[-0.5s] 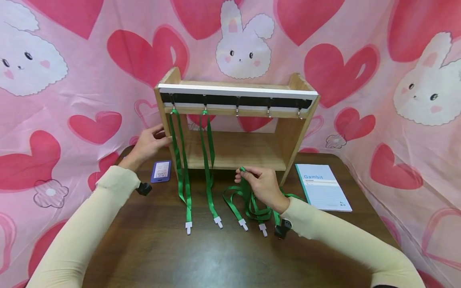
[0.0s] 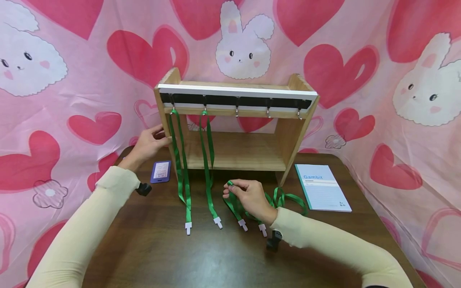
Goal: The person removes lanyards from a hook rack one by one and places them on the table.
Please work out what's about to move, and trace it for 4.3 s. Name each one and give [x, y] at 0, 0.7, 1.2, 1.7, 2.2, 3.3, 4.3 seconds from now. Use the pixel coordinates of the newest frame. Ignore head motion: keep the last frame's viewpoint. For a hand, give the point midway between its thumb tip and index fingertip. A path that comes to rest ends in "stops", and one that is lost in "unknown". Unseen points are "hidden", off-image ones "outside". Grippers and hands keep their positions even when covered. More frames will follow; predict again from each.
right hand: [225, 188] [222, 182] [226, 183] [228, 185] [229, 183] [230, 140] [202, 118]

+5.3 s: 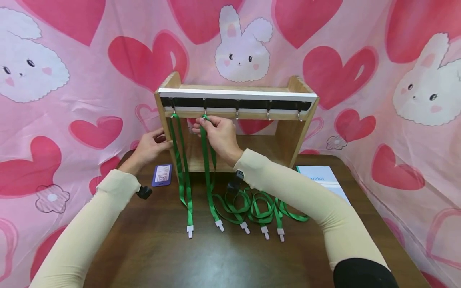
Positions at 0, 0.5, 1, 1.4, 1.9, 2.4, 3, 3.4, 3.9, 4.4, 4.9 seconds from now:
green lanyard with white clip: [209, 171] [209, 175] [215, 181] [218, 194] [215, 203] [216, 207] [211, 208] [210, 209] stops
right hand: [195, 119] [196, 127] [213, 139] [218, 158] [212, 180] [209, 186] [201, 189] [201, 189] [203, 188] [203, 187] [202, 167]

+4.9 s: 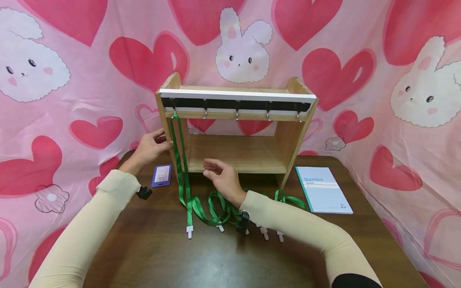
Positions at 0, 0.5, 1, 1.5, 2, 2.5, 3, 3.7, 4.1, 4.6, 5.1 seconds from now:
green lanyard with white clip: [183, 174] [183, 174] [183, 174] [178, 175] [174, 176] [176, 176] [177, 178] [174, 196] [182, 210] stops
right hand: [202, 167] [194, 140] [172, 122] [165, 119] [163, 117] [165, 118] [164, 124] [165, 161] [176, 185] [183, 178] [175, 180]

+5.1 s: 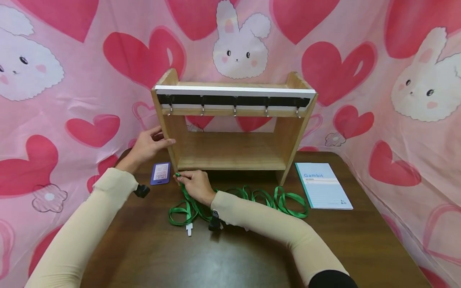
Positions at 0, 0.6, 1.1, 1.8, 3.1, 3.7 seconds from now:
green lanyard with white clip: [184, 209] [178, 218] [178, 219] [180, 214] stops
right hand: [174, 178] [163, 206] [165, 208] [178, 190] [249, 148] [281, 137]

